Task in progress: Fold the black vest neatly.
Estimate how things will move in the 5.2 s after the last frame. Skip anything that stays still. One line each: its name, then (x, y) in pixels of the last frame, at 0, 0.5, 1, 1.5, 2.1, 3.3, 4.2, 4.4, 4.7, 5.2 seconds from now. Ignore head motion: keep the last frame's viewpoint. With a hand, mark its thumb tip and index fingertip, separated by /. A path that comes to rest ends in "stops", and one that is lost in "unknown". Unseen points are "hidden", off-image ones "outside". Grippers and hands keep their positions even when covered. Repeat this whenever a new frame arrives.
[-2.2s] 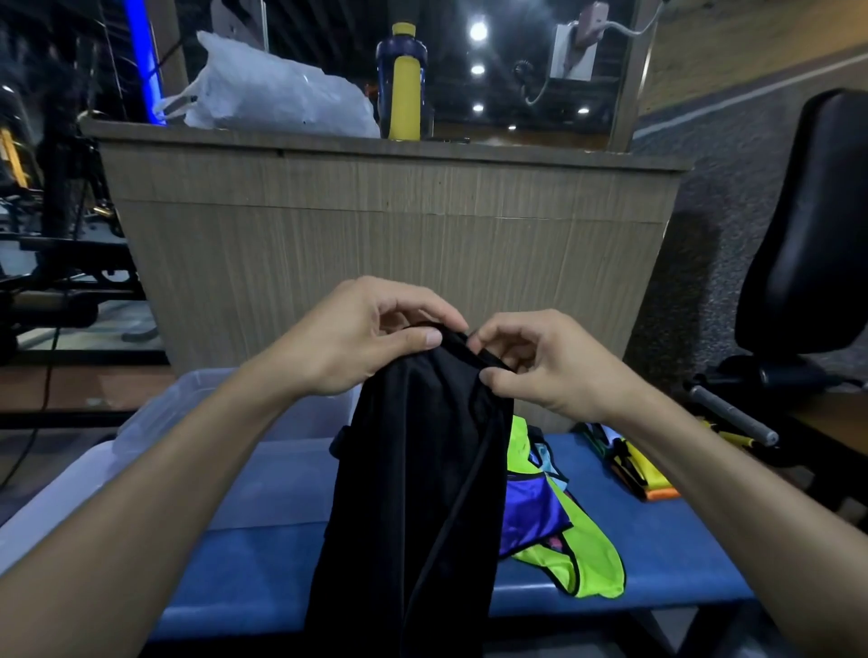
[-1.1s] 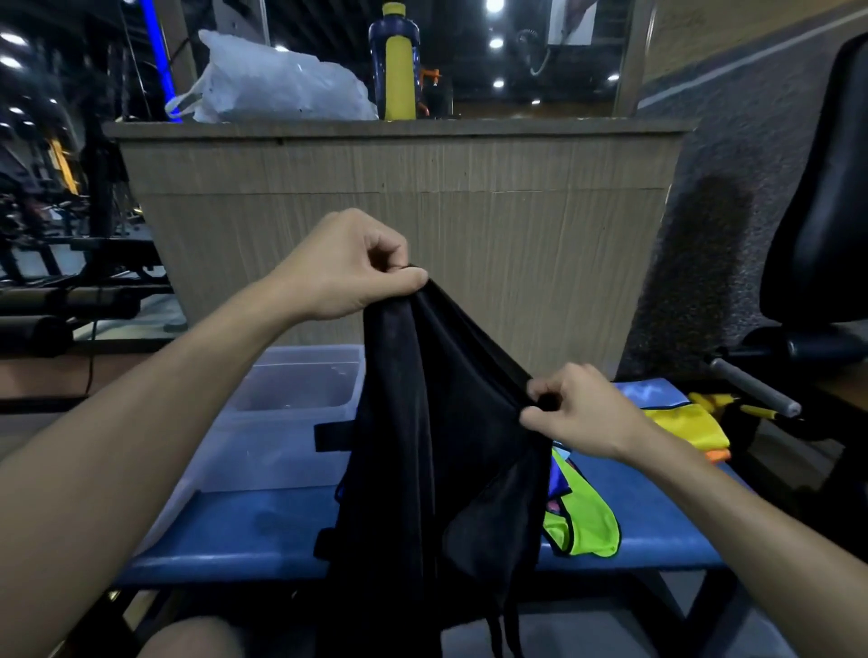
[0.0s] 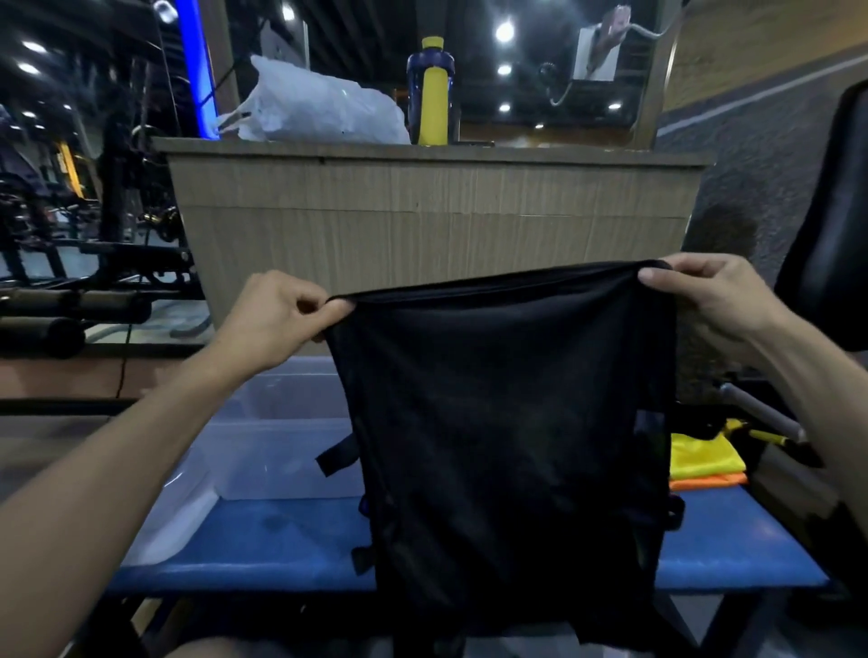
black vest: (509, 454) (474, 482) (463, 488) (490, 465) (470, 522) (485, 464) (492, 486) (513, 495) (473, 466) (710, 514)
left hand: (350, 299)/(323, 331) (341, 308)/(345, 321) (338, 313)/(334, 308) (353, 332)/(356, 344) (461, 375)/(464, 376) (428, 397)/(409, 340) (466, 313)/(463, 290) (455, 321)/(442, 318) (489, 281)/(461, 273) (694, 372)/(707, 365)
right hand: (643, 275)/(644, 273) (655, 340)/(637, 335) (638, 374)/(627, 363) (650, 334)/(623, 335) (464, 372)/(469, 376) (509, 313)/(491, 312) (579, 344)/(564, 326) (580, 346)/(566, 331) (588, 352)/(570, 335) (795, 387)/(761, 363)

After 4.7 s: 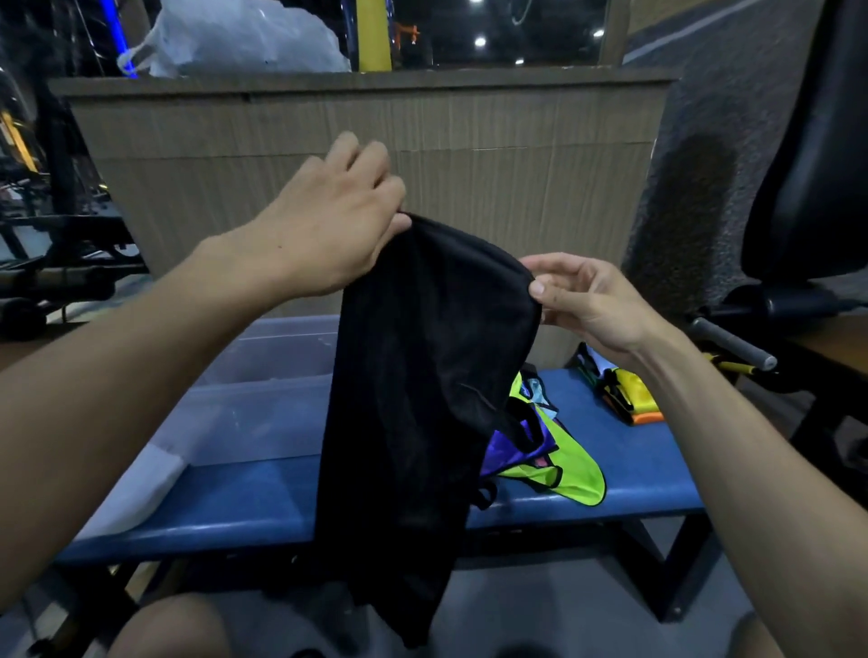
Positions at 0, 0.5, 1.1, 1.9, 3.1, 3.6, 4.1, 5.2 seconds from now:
black vest: (414, 414) (646, 442) (470, 452) (498, 454) (497, 454) (488, 441) (488, 455) (495, 451)
left hand: (411, 214)/(386, 209) (626, 297)/(639, 289) (355, 407)/(366, 408) (499, 462)/(501, 442) (506, 452)/(501, 439) (655, 446)/(655, 426) (612, 389)/(630, 391) (591, 369)/(583, 382)
right hand: (530, 288)/(516, 272) (738, 307)/(708, 287) (407, 354)/(398, 350) (606, 417)/(605, 413) (679, 428)/(686, 445) (653, 408)/(648, 427) (640, 538)/(653, 548) (644, 411)/(655, 417)

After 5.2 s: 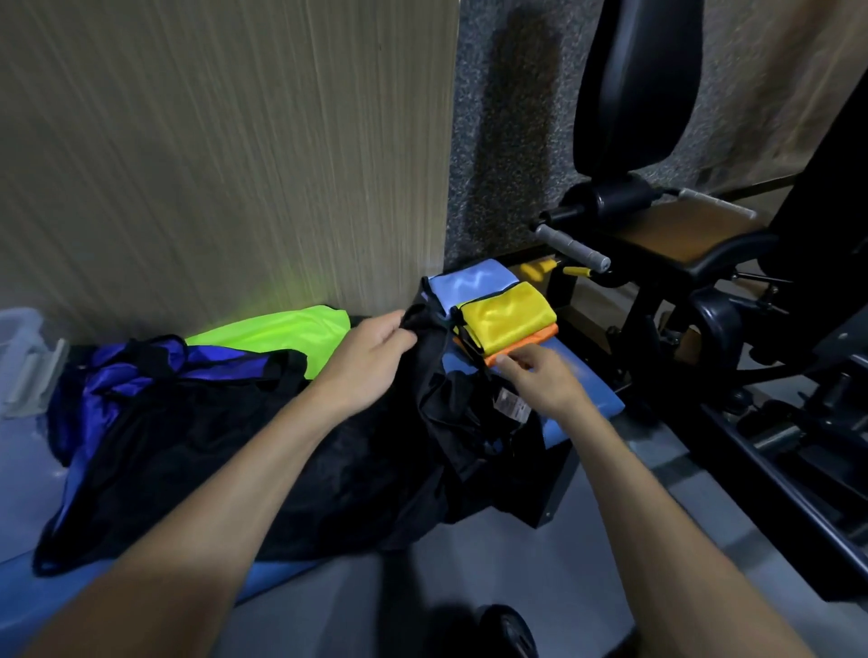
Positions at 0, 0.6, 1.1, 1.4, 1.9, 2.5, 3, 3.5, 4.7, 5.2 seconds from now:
black vest: (312, 468) (323, 466) (331, 460) (327, 457) (335, 458) (345, 464) (356, 458) (348, 458) stops
left hand: (416, 332)/(412, 347) (398, 325)/(404, 336) (339, 246)/(342, 272) (355, 239)/(363, 256) (423, 241)/(434, 267) (484, 333)/(478, 354) (459, 315)/(470, 324) (451, 316)/(465, 321) (474, 297)/(487, 296) (482, 305)/(497, 305)
right hand: (493, 358)/(506, 358) (524, 368)/(532, 375) (530, 358)/(524, 330) (534, 364)/(540, 369) (550, 336)/(559, 359) (530, 324)/(520, 302) (525, 311)/(518, 325) (513, 336)/(508, 312) (527, 360)/(515, 354) (519, 346)/(506, 302)

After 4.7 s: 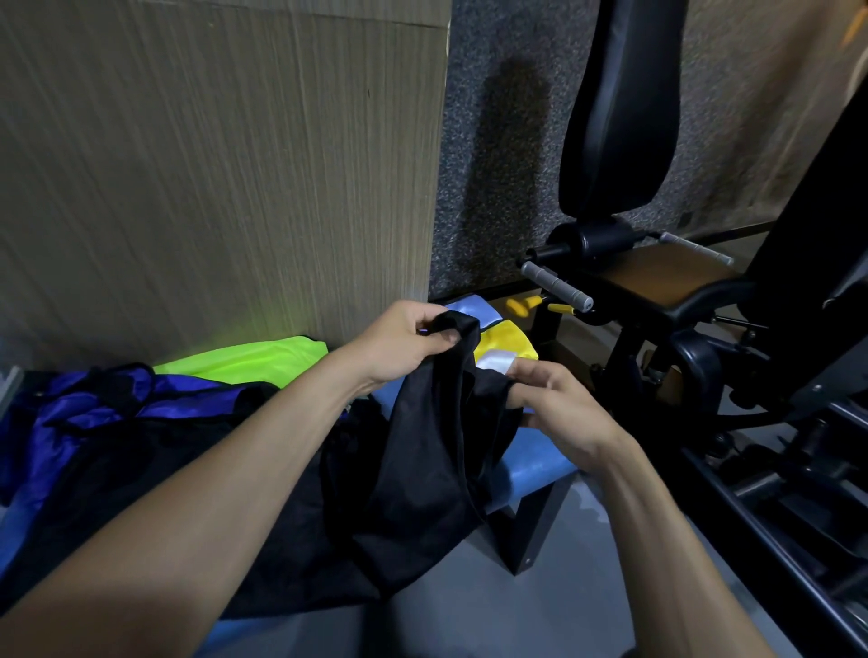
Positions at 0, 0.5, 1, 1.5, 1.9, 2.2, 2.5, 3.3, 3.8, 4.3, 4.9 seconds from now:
left hand: (453, 339)/(465, 338) (460, 348)/(475, 348) (445, 338)/(459, 335) (443, 337)/(463, 345) (433, 339)/(450, 356) (431, 337)/(452, 348) (425, 342)/(447, 359) (428, 323)/(408, 360) (464, 348)/(474, 362) (473, 341)/(482, 349) (306, 419)/(309, 411)
right hand: (505, 405)/(493, 398) (496, 392)/(485, 346) (494, 369)/(497, 345) (472, 384)/(466, 349) (484, 355)/(478, 359) (452, 385)/(453, 359) (454, 368)/(456, 373) (474, 354)/(470, 347) (492, 344)/(492, 323) (495, 361)/(505, 333) (528, 399)/(528, 409)

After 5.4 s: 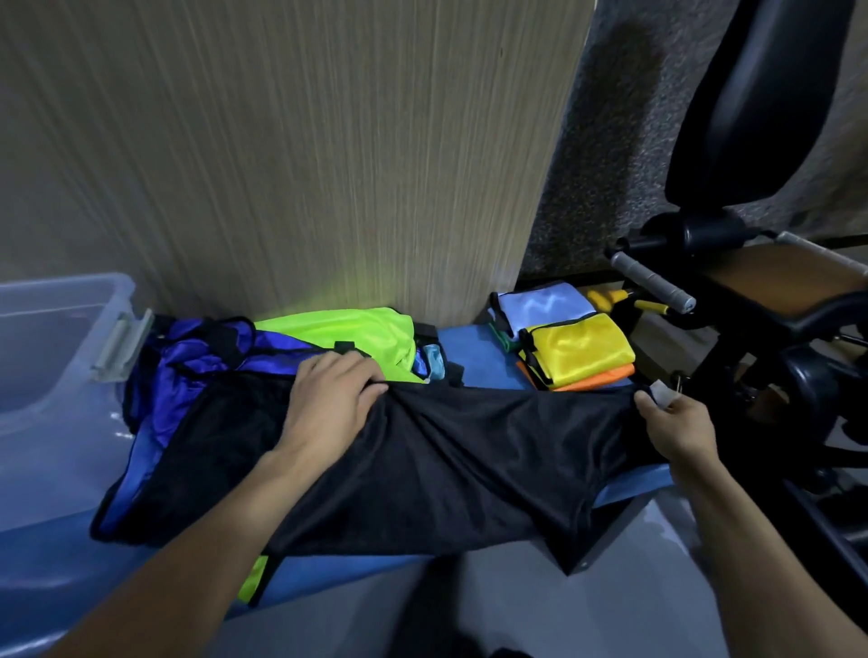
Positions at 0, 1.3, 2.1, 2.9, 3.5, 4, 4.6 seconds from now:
left hand: (383, 389)/(376, 389) (294, 372)/(300, 356) (417, 378)/(412, 375) (277, 393)/(267, 377) (322, 409)/(315, 396) (299, 391)/(279, 377) (263, 368)/(272, 365)
right hand: (634, 393)/(638, 403) (632, 399)/(645, 420) (641, 389)/(640, 402) (620, 393)/(626, 413) (627, 394)/(624, 409) (635, 398)/(635, 414) (639, 399)/(642, 413)

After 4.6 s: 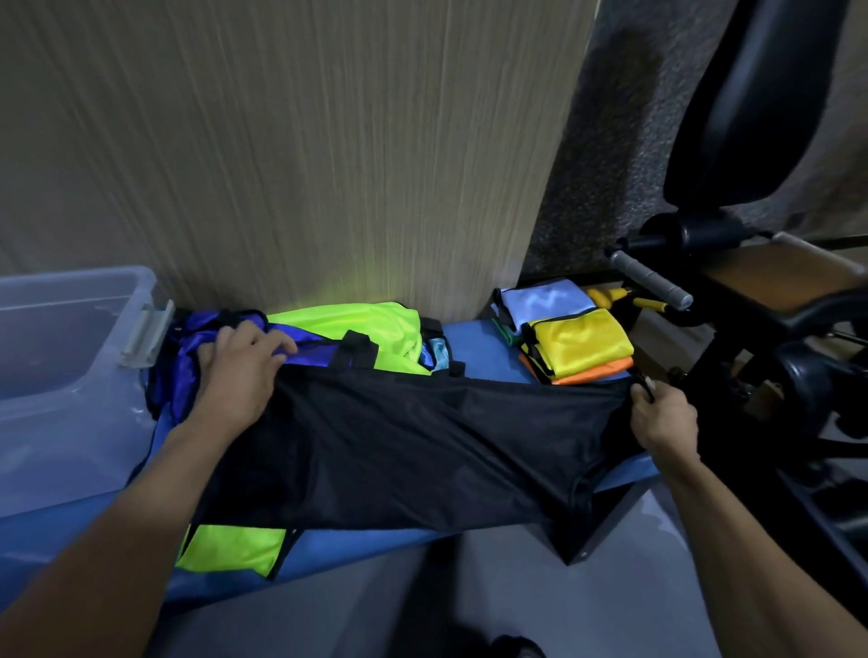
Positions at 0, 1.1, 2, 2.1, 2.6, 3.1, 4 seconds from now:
black vest: (407, 450) (372, 449) stops
left hand: (277, 358)/(285, 355) (581, 506)/(615, 502) (618, 551)/(593, 527) (617, 557)/(596, 529) (586, 514)/(574, 474) (651, 411)/(620, 393) (658, 414)/(635, 420)
right hand: (637, 389)/(640, 402) (627, 375)/(641, 403) (623, 373)/(634, 401) (622, 375)/(635, 405) (606, 412)/(619, 388) (632, 361)/(608, 379) (648, 363)/(645, 372)

